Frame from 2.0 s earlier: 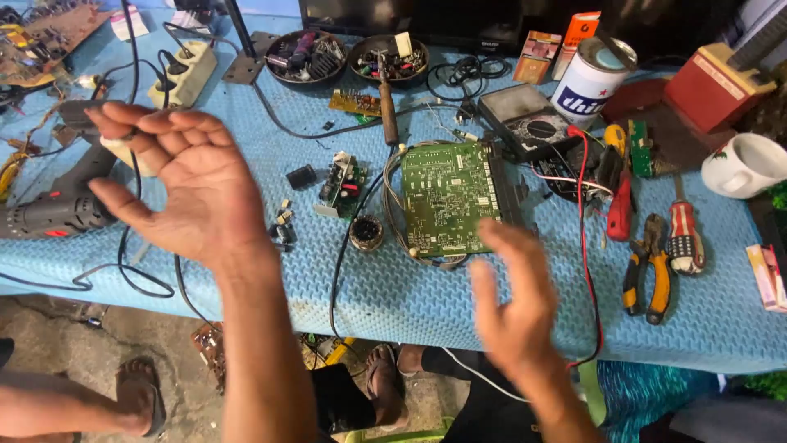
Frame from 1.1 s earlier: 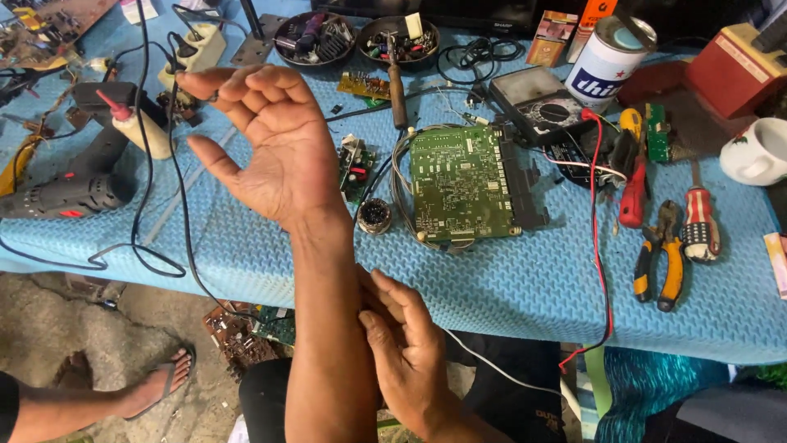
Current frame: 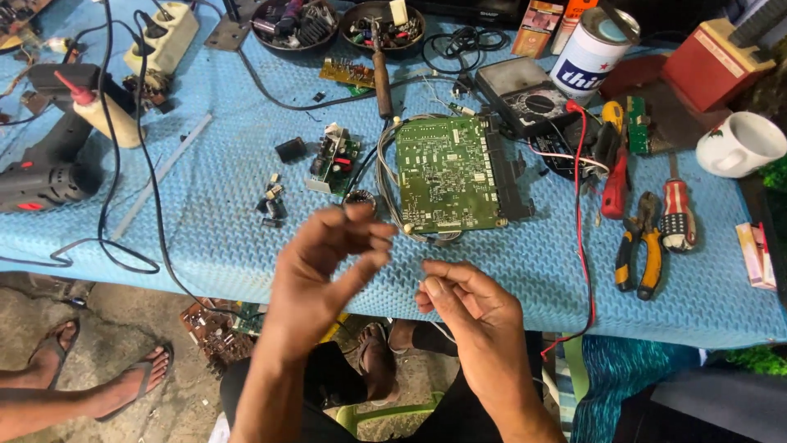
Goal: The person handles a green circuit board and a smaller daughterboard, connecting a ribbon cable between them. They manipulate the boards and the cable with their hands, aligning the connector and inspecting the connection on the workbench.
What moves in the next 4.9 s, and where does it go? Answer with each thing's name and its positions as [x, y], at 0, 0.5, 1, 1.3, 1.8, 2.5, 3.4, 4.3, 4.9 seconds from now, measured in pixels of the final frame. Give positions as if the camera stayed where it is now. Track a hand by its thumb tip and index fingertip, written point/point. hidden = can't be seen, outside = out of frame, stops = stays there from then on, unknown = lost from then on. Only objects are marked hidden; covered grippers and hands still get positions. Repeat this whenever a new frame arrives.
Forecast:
large green circuit board: [451, 174] [451, 174] [451, 174] [451, 174] [451, 174] [451, 174] [451, 174] [456, 174] [460, 195]
left hand: [383, 263]/[371, 220] [398, 312]/[394, 268] [391, 312]/[383, 282] [392, 306]/[387, 282] [309, 247]/[297, 239] [252, 189]/[242, 178] [249, 184]/[236, 173] [253, 185]/[244, 171] [255, 185]/[250, 179]
right hand: [432, 288]/[423, 267] [424, 306]/[419, 298] [410, 319]/[400, 301] [409, 319]/[399, 312] [485, 284]/[483, 273] [515, 245]/[516, 243] [517, 247]/[517, 243] [498, 214]/[527, 181] [510, 241]/[507, 239]

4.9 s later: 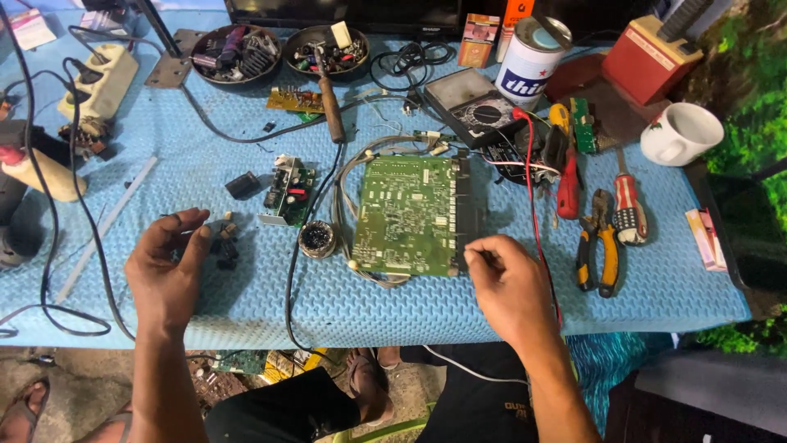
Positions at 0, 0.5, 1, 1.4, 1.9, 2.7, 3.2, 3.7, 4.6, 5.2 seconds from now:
narrow green daughterboard: [430, 134] [430, 134] [425, 134] [418, 137] [433, 135] [466, 228] [417, 321] [409, 276] [415, 254] [420, 258]
grey ribbon cable: [344, 178] [344, 178] [344, 178] [344, 181] [366, 152] [394, 199] [412, 226] [409, 197] [409, 189] [415, 185]
left hand: [203, 228]/[198, 222] [203, 229]/[199, 221] [205, 229]/[201, 218] [210, 230]/[201, 220] [205, 229]/[204, 220] [205, 230]/[197, 222] [229, 256]/[208, 264] [376, 293]/[365, 271] [386, 278]/[373, 259] [384, 282]/[373, 264]
right hand: [469, 255]/[466, 252] [475, 250]/[482, 246] [448, 137]/[428, 126] [428, 137]/[419, 128] [418, 122]/[424, 125] [462, 166]/[461, 167] [465, 298]/[461, 287] [456, 274]/[461, 259] [452, 246]/[459, 231] [459, 245]/[461, 231]

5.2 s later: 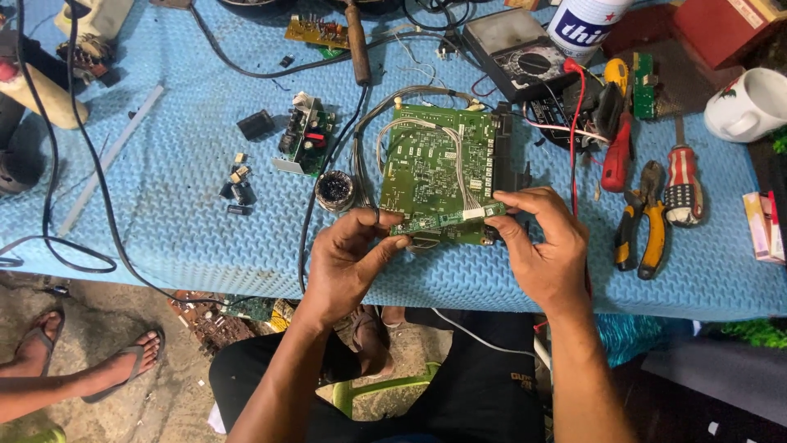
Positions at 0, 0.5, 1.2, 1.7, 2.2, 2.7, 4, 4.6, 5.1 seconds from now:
narrow green daughterboard: [448, 219] [443, 217] [434, 223] [435, 223] [435, 222] [438, 218] [435, 219] [436, 200] [438, 196]
grey ribbon cable: [451, 135] [452, 134] [445, 143] [442, 152] [441, 150] [449, 141] [442, 150] [430, 151] [429, 153]
left hand: [404, 242]/[393, 222] [400, 238]/[390, 209] [399, 228]/[379, 202] [400, 230]/[381, 204] [400, 230]/[383, 208] [391, 230]/[383, 209] [393, 233]/[379, 220] [392, 209]/[381, 194] [406, 210]/[395, 192]
right hand: [492, 209]/[497, 193] [485, 214]/[495, 204] [475, 223]/[483, 225] [479, 220]/[486, 231] [478, 218]/[483, 227] [478, 220]/[482, 210] [483, 222]/[481, 213] [485, 202]/[484, 199] [495, 193]/[498, 177]

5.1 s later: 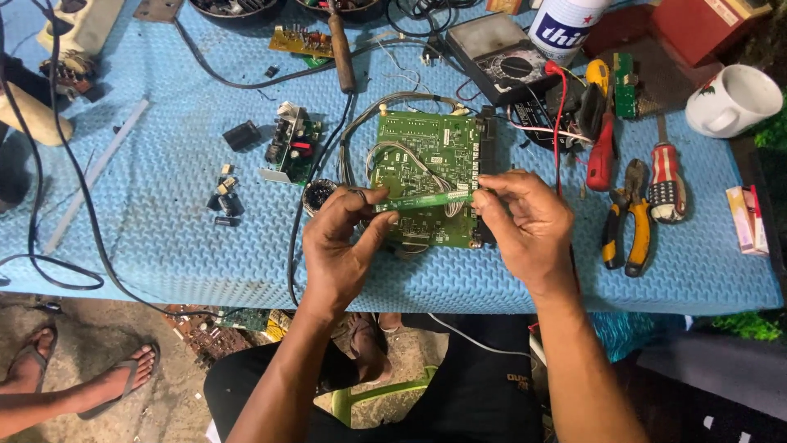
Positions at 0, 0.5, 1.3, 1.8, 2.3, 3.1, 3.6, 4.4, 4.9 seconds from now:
grey ribbon cable: [413, 159] [407, 156] [407, 155] [408, 153] [408, 154] [411, 151] [414, 151] [429, 126] [431, 124]
left hand: [392, 216]/[381, 198] [389, 218]/[377, 195] [382, 212]/[373, 184] [379, 213]/[372, 182] [381, 214]/[372, 183] [384, 214]/[376, 188] [379, 216]/[377, 206] [378, 214]/[373, 200] [384, 217]/[376, 195]
right hand: [479, 196]/[482, 180] [458, 195]/[467, 178] [458, 193]/[465, 178] [458, 195]/[465, 179] [460, 193]/[466, 179] [458, 192]/[468, 178] [461, 193]/[468, 188] [449, 207]/[462, 199] [453, 201]/[461, 191]

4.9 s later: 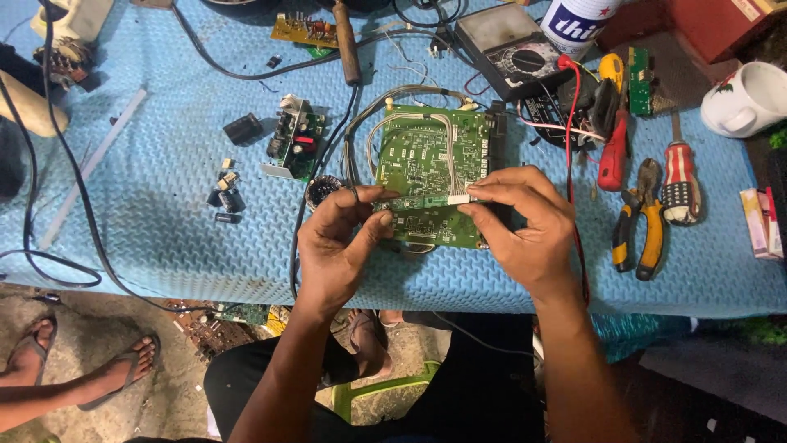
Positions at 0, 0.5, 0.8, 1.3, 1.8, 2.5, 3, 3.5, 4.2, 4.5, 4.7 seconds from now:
grey ribbon cable: [440, 121] [441, 120] [442, 120] [441, 121] [442, 121] [444, 128] [433, 138] [429, 143] [437, 132] stops
right hand: [462, 201]/[471, 192] [463, 199]/[471, 194] [463, 200]/[472, 198] [464, 198]/[476, 187] [463, 199]/[472, 190] [469, 194]/[476, 201] [471, 194]/[472, 206] [458, 205]/[461, 208] [454, 207]/[461, 208] [460, 199]/[466, 194] [462, 199]/[466, 186]

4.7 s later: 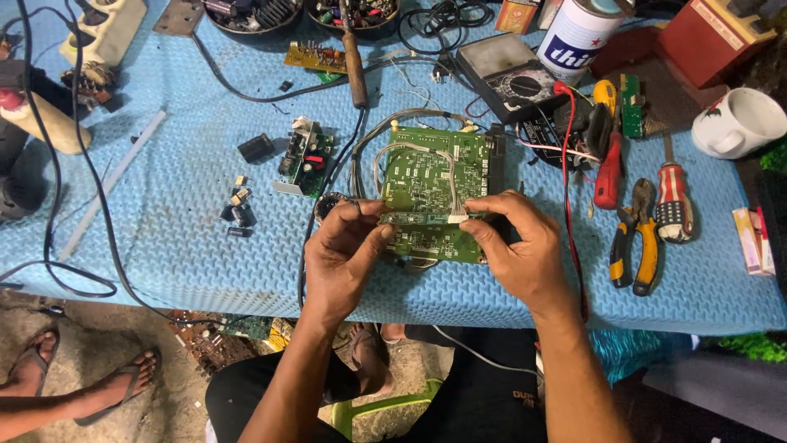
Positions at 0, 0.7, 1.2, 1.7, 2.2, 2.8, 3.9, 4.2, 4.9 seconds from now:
grey ribbon cable: [439, 153] [424, 161] [420, 164] [420, 165] [421, 166] [422, 168] [419, 174] stops
right hand: [464, 216]/[467, 204] [459, 221]/[461, 212] [461, 222]/[459, 219] [463, 223]/[461, 219] [468, 220]/[461, 220] [465, 217]/[464, 203] [468, 215]/[460, 208] [468, 215]/[458, 208] [467, 212]/[455, 204]

